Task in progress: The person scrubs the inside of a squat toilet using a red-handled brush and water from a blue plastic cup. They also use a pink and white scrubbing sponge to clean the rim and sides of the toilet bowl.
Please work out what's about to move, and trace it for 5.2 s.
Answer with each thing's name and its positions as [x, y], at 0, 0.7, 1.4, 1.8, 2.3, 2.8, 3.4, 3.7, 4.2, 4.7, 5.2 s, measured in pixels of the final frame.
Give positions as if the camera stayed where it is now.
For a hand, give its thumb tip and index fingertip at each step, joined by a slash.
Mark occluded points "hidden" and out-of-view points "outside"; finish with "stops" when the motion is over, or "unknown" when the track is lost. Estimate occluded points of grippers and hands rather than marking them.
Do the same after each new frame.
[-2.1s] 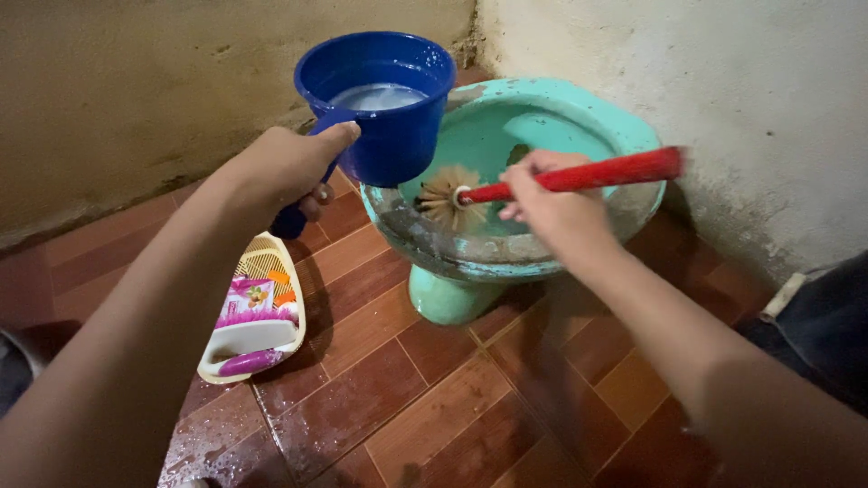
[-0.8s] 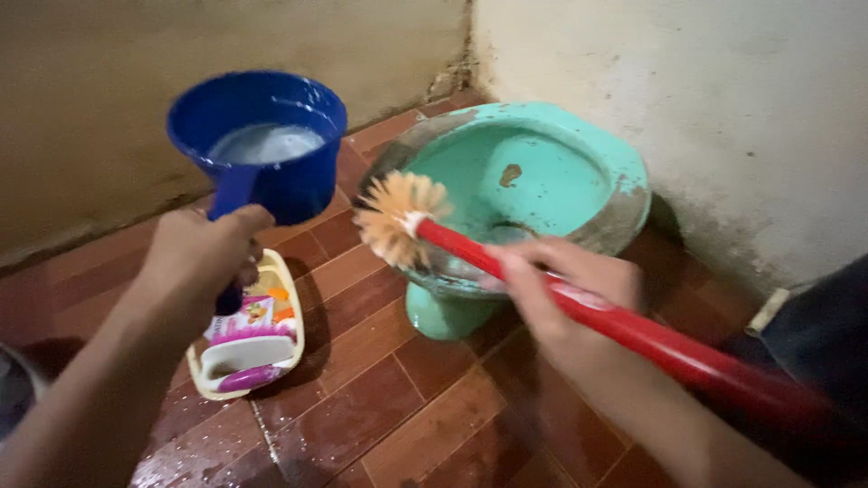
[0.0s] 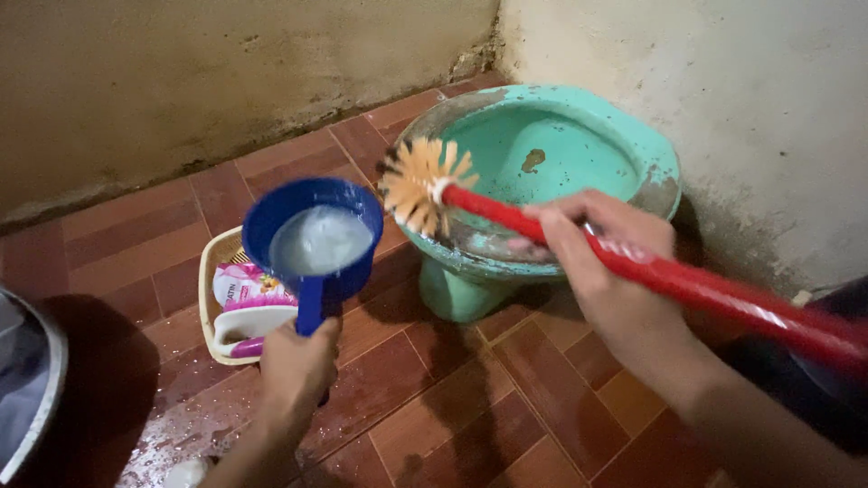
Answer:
blue plastic dipper cup: [316, 247] [368, 321] [361, 273] [357, 278] [357, 278] [357, 278] [357, 278] [357, 278] [370, 269] [373, 270] [387, 263]
red-handled toilet brush: [576, 247] [509, 198] [489, 212] [435, 206] [470, 328] [508, 337] [482, 364] [493, 414] stops
pink and white scrub brush: [251, 332] [251, 332] [251, 332] [251, 332] [271, 314] [257, 274] [351, 274] [361, 274] [366, 267] [420, 185] [447, 172]
left hand: [334, 324]/[333, 345] [374, 401]/[365, 419] [343, 313]/[328, 316] [333, 310]/[325, 310] [274, 340]/[269, 331] [241, 271]/[236, 276] [354, 232]/[358, 259] [352, 231]/[374, 247] [354, 293]/[335, 288] [345, 261]/[338, 249] [439, 175]/[441, 162]
right hand: [548, 212]/[528, 217] [516, 168]/[507, 177] [504, 164]/[494, 171] [483, 143]/[474, 157] [504, 301]/[481, 314] [570, 357]/[533, 347] [551, 382]/[513, 389] [405, 245]/[408, 247] [394, 250]/[399, 247] [480, 173]/[473, 154] [450, 214]/[465, 164]

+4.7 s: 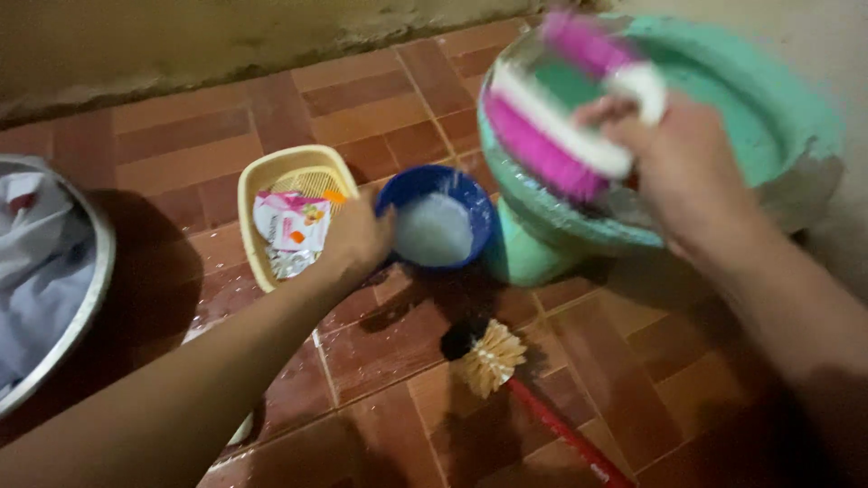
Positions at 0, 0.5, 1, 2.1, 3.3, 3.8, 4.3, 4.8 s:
blue plastic dipper cup: [430, 222] [469, 216] stops
pink and white scrub brush: [570, 115] [587, 116] [579, 111] [645, 157] [711, 171] [608, 141] [861, 179] [623, 150]
left hand: [395, 205]/[387, 190] [540, 118]/[543, 102] [534, 120]/[538, 106] [504, 170]/[497, 144] [503, 169]/[517, 152] [500, 169]/[514, 154] [501, 166]/[509, 151] [500, 165]/[505, 144]
right hand: [604, 121]/[593, 95] [547, 170]/[574, 109] [529, 162]/[564, 130] [582, 209]/[626, 171] [632, 221]/[686, 182] [547, 201]/[610, 164] [785, 204]/[845, 181] [551, 209]/[597, 164]

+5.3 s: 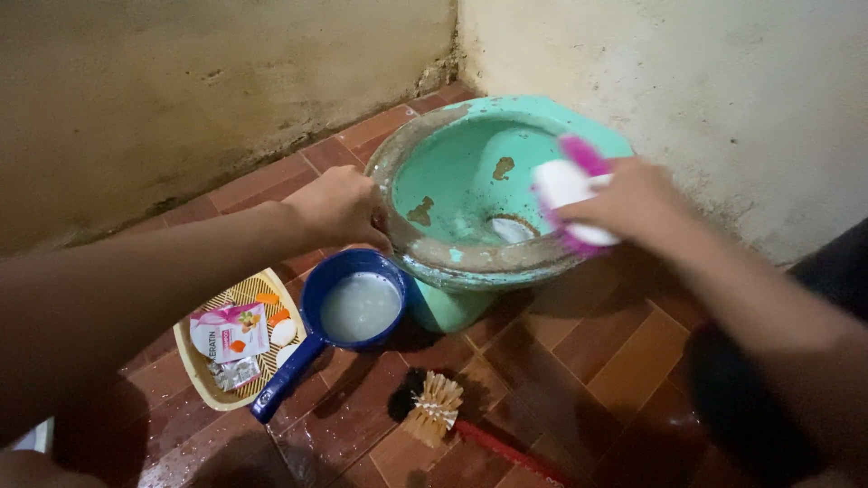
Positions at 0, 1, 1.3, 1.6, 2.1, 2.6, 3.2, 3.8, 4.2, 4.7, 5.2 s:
pink and white scrub brush: [575, 195] [438, 252] [597, 198] [512, 239] [643, 184] [556, 211] [426, 242] [470, 223] [378, 188] [413, 220] [378, 170]
left hand: [383, 248]/[385, 232] [381, 253]/[381, 235] [380, 253]/[380, 234] [379, 251]/[380, 233] [381, 253]/[380, 233] [377, 253]/[378, 234] [386, 243]/[382, 227] [383, 249]/[385, 230] [359, 229]/[360, 219] [382, 233]/[376, 214] [398, 246]/[361, 230]
right hand: [555, 222]/[586, 189] [439, 299]/[466, 238] [577, 225]/[613, 196] [513, 278]/[539, 229] [625, 207]/[665, 181] [540, 244]/[577, 206] [419, 295]/[444, 239] [449, 261]/[494, 220] [369, 216]/[393, 180] [412, 255]/[431, 212] [375, 199]/[393, 160]

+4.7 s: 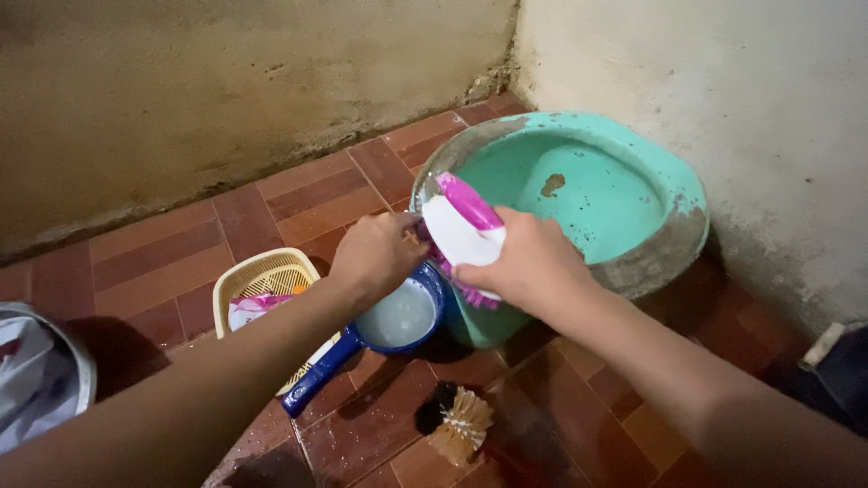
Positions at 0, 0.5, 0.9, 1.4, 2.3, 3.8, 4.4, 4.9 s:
pink and white scrub brush: [462, 236] [429, 179] [438, 187] [428, 161] [448, 139] [505, 111] [568, 97] [429, 133]
left hand: [426, 244]/[421, 224] [442, 261]/[403, 239] [445, 271]/[421, 241] [428, 274]/[429, 234] [427, 279]/[416, 242] [423, 275]/[422, 241] [427, 272]/[431, 242] [427, 275]/[419, 237]
right hand: [459, 274]/[481, 229] [423, 209]/[445, 170] [435, 214]/[454, 177] [434, 193]/[447, 159] [450, 170]/[469, 137] [491, 136]/[517, 105] [546, 115]/[578, 102] [424, 160]/[456, 120]

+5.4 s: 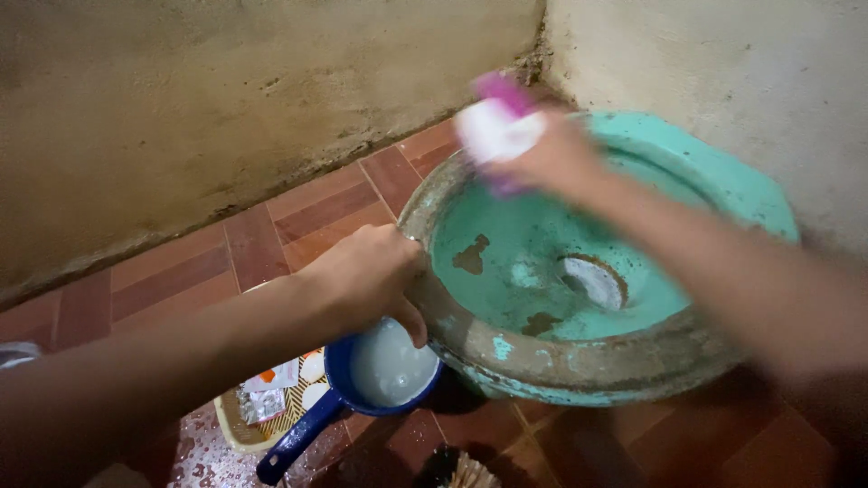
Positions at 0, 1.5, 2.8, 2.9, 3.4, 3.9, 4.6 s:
pink and white scrub brush: [498, 133] [544, 112] [786, 227] [766, 191] [769, 374] [826, 400] outside
left hand: [415, 344]/[414, 295] [410, 345]/[406, 293] [407, 343]/[402, 287] [403, 342]/[404, 285] [406, 349]/[414, 290] [403, 346]/[401, 286] [352, 297]/[410, 308]
right hand: [490, 173]/[508, 146] [529, 144]/[560, 110] [739, 255]/[793, 233] [727, 217]/[772, 194] [677, 364]/[736, 326] [695, 358]/[765, 319] [399, 392]/[456, 338]

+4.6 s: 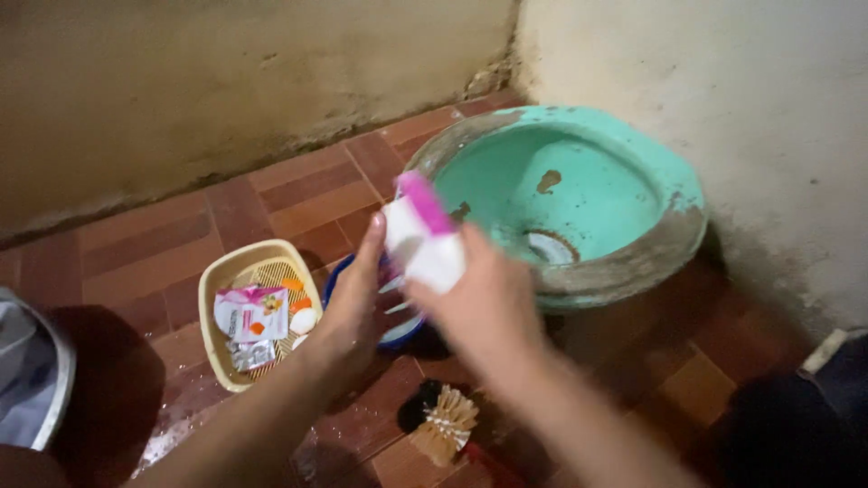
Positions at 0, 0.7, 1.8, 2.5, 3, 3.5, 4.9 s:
blue plastic dipper cup: [373, 305] [373, 305] [373, 305] [377, 316] [308, 251] [357, 118] [420, 122]
red-handled toilet brush: [481, 457] [508, 474] [429, 306] [433, 369] [393, 299] [624, 140] [552, 209]
pink and white scrub brush: [420, 237] [321, 323] [162, 378] [159, 421] [159, 421] hidden hidden
left hand: [370, 223]/[410, 245] [290, 305]/[309, 311] [182, 394]/[174, 390] [359, 374]/[355, 384] [311, 326]/[303, 330] [330, 149]/[320, 202] [397, 149]/[365, 194]
right hand: [409, 289]/[452, 256] [436, 454]/[472, 362] [399, 295]/[392, 306] [397, 373]/[406, 371] [376, 302]/[369, 305] [642, 114]/[641, 156] [536, 211]/[541, 223]

